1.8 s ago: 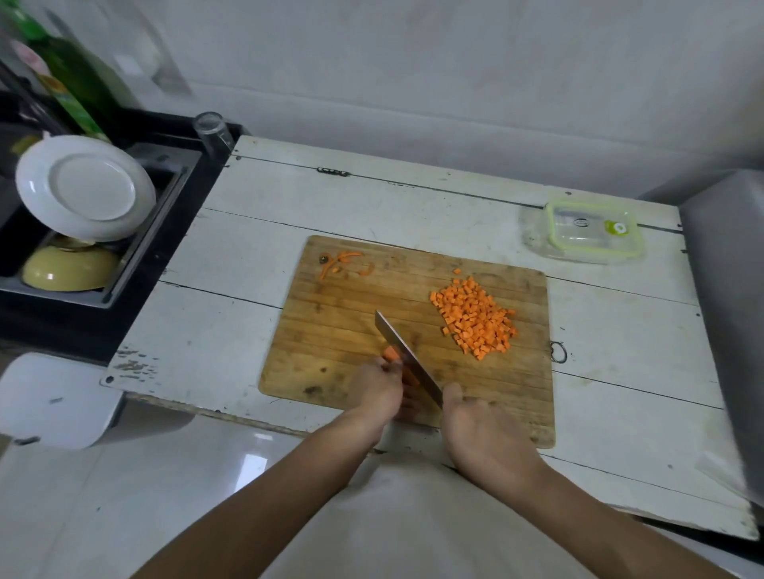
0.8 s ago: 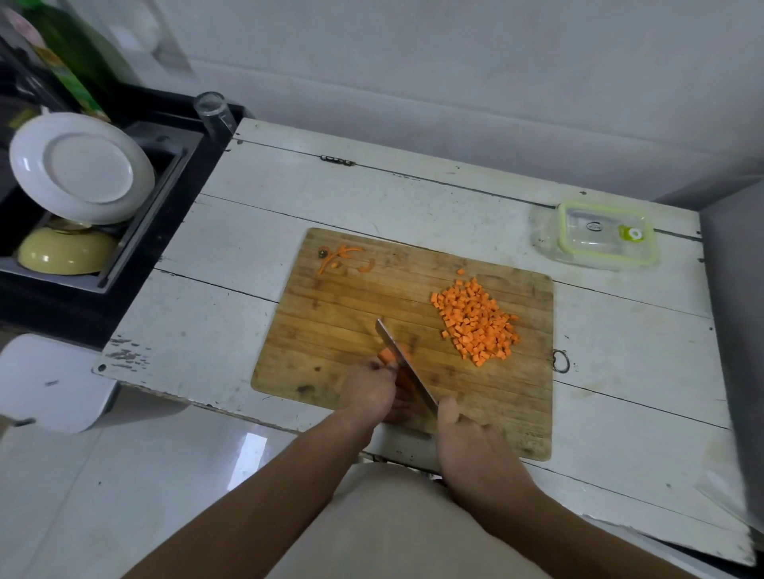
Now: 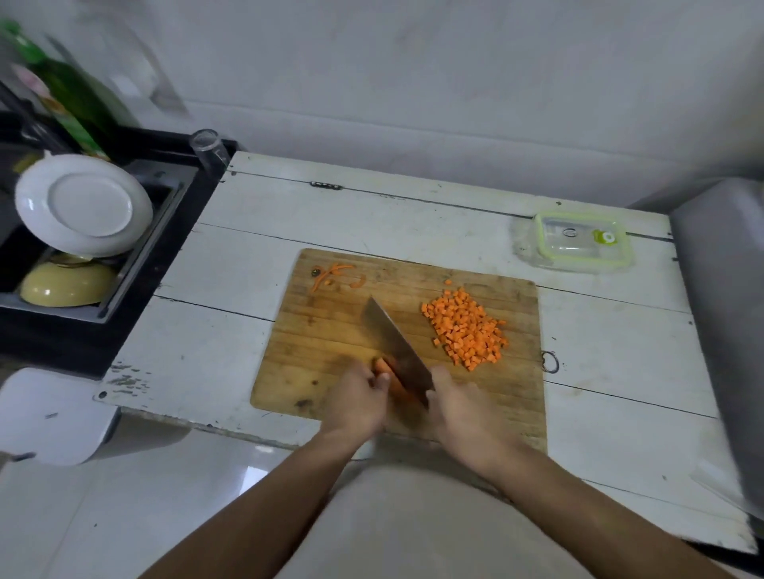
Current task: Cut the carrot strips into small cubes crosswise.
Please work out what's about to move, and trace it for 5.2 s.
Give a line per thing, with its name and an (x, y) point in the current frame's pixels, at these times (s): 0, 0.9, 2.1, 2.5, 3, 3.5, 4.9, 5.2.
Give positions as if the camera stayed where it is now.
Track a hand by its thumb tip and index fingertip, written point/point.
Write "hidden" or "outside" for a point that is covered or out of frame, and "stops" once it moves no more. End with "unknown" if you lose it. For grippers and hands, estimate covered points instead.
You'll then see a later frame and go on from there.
steel cleaver: (406, 355) (467, 359) (474, 372) (466, 373) (456, 375) (433, 382) (442, 356) (431, 384)
carrot piece / bunch of carrot strips: (392, 378) (399, 375) (408, 378) (408, 388) (417, 383) stops
left hand: (385, 367)/(379, 381) (395, 378)/(402, 363) (412, 383)/(397, 383) (415, 374)/(399, 363) (418, 381)/(421, 397) (416, 383)/(427, 396) (414, 379)/(430, 408) (414, 384)/(428, 391)
right hand: (428, 391)/(426, 381) (481, 385)/(476, 376) (488, 400)/(488, 390) (480, 400)/(480, 391) (475, 402)/(476, 396) (482, 433)/(465, 417) (461, 387)/(463, 379) (479, 431)/(464, 414)

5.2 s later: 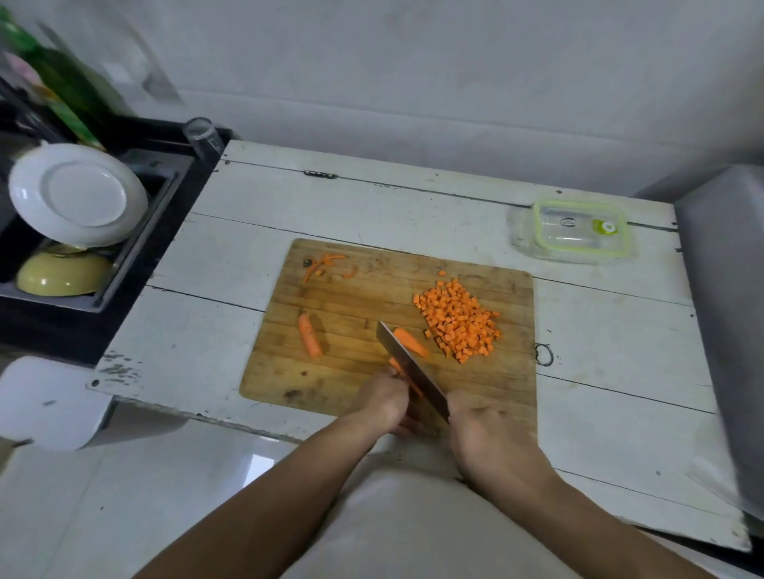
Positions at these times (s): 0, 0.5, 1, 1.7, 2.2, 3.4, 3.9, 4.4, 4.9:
steel cleaver: (418, 376) (426, 387) (402, 374) (405, 373) (385, 352) (495, 345) (458, 344) (478, 345) (431, 359)
carrot piece / bunch of carrot strips: (403, 374) (402, 375) (406, 376) (407, 373) (401, 366) (362, 345) (367, 359) stops
flat tapered carrot slice: (411, 341) (411, 341) (411, 341) (411, 341) (411, 341) (411, 341) (411, 341) (397, 327) (360, 298)
left hand: (403, 375)/(418, 383) (400, 383)/(410, 389) (398, 380)/(417, 393) (406, 375)/(420, 390) (413, 375)/(420, 389) (348, 360)/(361, 339) (361, 361)/(370, 355) (388, 332)/(397, 322) (391, 370)/(363, 328)
right hand: (465, 423)/(451, 407) (489, 449)/(460, 415) (457, 443)/(445, 422) (452, 430)/(444, 418) (422, 394)/(416, 375) (510, 374)/(502, 365) (469, 377)/(465, 362) (490, 385)/(487, 388) (449, 387)/(441, 381)

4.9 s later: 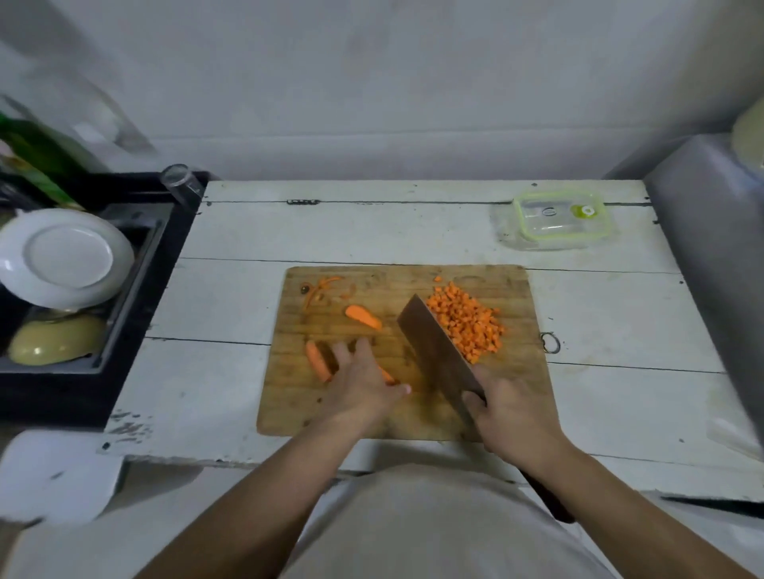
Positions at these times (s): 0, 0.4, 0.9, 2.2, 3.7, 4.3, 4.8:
steel cleaver: (444, 364) (434, 375) (411, 371) (384, 355) (408, 384) (403, 382) (383, 359)
carrot piece / bunch of carrot strips: (382, 374) (393, 376) (389, 371) (382, 366) (390, 369) (392, 373) (391, 361)
left hand: (406, 382)/(370, 345) (406, 391)/(388, 356) (386, 377)/(383, 379) (380, 367)/(388, 367) stops
right hand: (466, 389)/(458, 384) (458, 398)/(455, 394) (436, 398)/(438, 387) (435, 404)/(416, 381) (462, 438)/(439, 410) (450, 421)/(432, 395) (436, 405)/(417, 371)

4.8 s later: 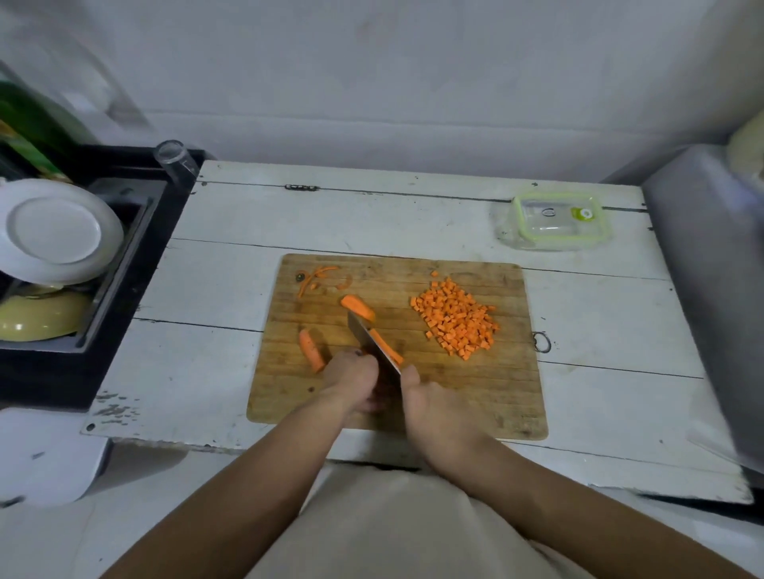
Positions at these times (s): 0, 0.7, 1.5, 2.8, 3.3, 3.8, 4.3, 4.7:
steel cleaver: (377, 351) (471, 348) (457, 356) (441, 356) (430, 356) (412, 348) (419, 359) (415, 367)
carrot piece / bunch of carrot strips: (384, 353) (384, 357) (401, 353) (396, 354) stops
left hand: (372, 363)/(381, 362) (352, 323)/(370, 313) (410, 366)/(399, 337) (401, 371)/(395, 346) (388, 369)/(395, 353) (385, 373)/(394, 356) (382, 375)/(395, 353) (379, 380)/(395, 357)
right hand: (428, 399)/(411, 365) (487, 378)/(480, 364) (476, 391)/(476, 376) (459, 388)/(465, 382) (464, 401)/(458, 388) (451, 401)/(437, 378) (450, 406)/(444, 392) (457, 423)/(443, 402)

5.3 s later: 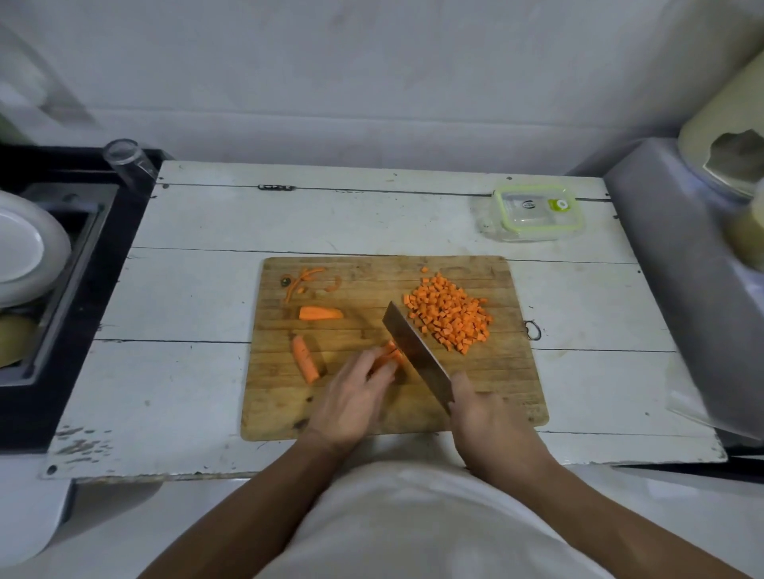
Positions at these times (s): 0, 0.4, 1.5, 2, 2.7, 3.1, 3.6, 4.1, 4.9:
steel cleaver: (421, 358) (398, 335) (411, 366) (420, 356) (410, 366) (396, 354) (434, 341) (408, 352) (401, 367)
carrot piece / bunch of carrot strips: (389, 356) (387, 357) (386, 359) (386, 358) (384, 360) (385, 359) (389, 360) (386, 363) (381, 369)
left hand: (389, 380)/(395, 353) (381, 386)/(390, 364) (376, 390)/(390, 367) (375, 389)/(389, 364) (369, 391)/(386, 375) (366, 387)/(384, 373) (383, 374)/(386, 370) (372, 371)/(378, 376) (389, 373)/(384, 368)
right hand: (459, 408)/(452, 392) (437, 380)/(428, 367) (456, 428)/(430, 346) (443, 392)/(435, 387) (461, 442)/(454, 427) (437, 408)/(436, 407) (466, 367)/(473, 379) (447, 388)/(445, 395) (433, 392)/(437, 403)

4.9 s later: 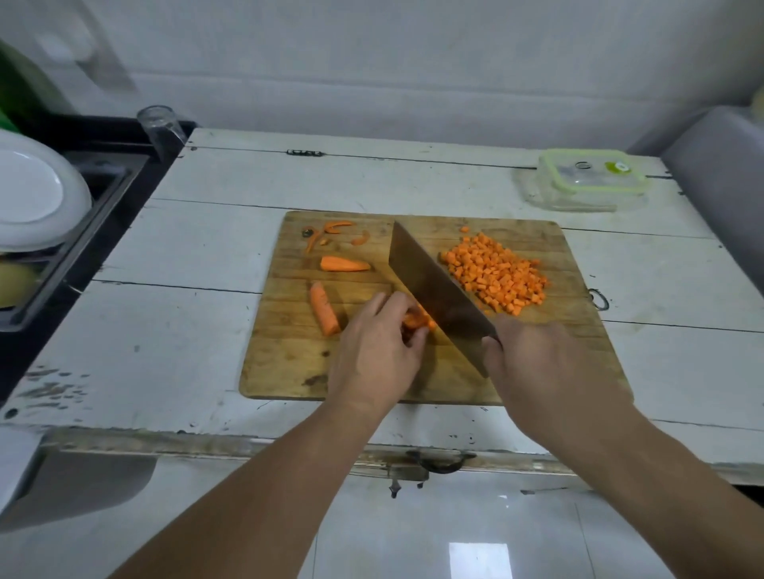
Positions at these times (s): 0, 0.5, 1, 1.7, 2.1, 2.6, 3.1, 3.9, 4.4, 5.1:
steel cleaver: (444, 301) (436, 304) (449, 306) (452, 298) (443, 319) (454, 305) (445, 322) (442, 327) (419, 313) (410, 317)
carrot piece / bunch of carrot strips: (415, 320) (422, 325) (423, 322) (422, 320) (420, 330) (417, 324) (419, 330) (422, 324) (433, 301) (436, 301)
left hand: (425, 325)/(419, 317) (410, 328)/(413, 334) (409, 323)/(414, 326) (411, 327)/(412, 332) (405, 330)/(410, 337) (404, 325)/(405, 327) (401, 337)/(409, 336) (399, 339)/(402, 343) (395, 340)/(400, 341) (337, 338)/(367, 321)
right hand: (487, 331)/(492, 348) (489, 358)/(487, 360) (493, 347)/(496, 358) (493, 340)/(499, 359) (510, 393)/(497, 382) (499, 347)/(503, 368) (521, 401)/(502, 387) (497, 383)/(494, 391) (490, 381)/(475, 372) (455, 372)/(453, 379)

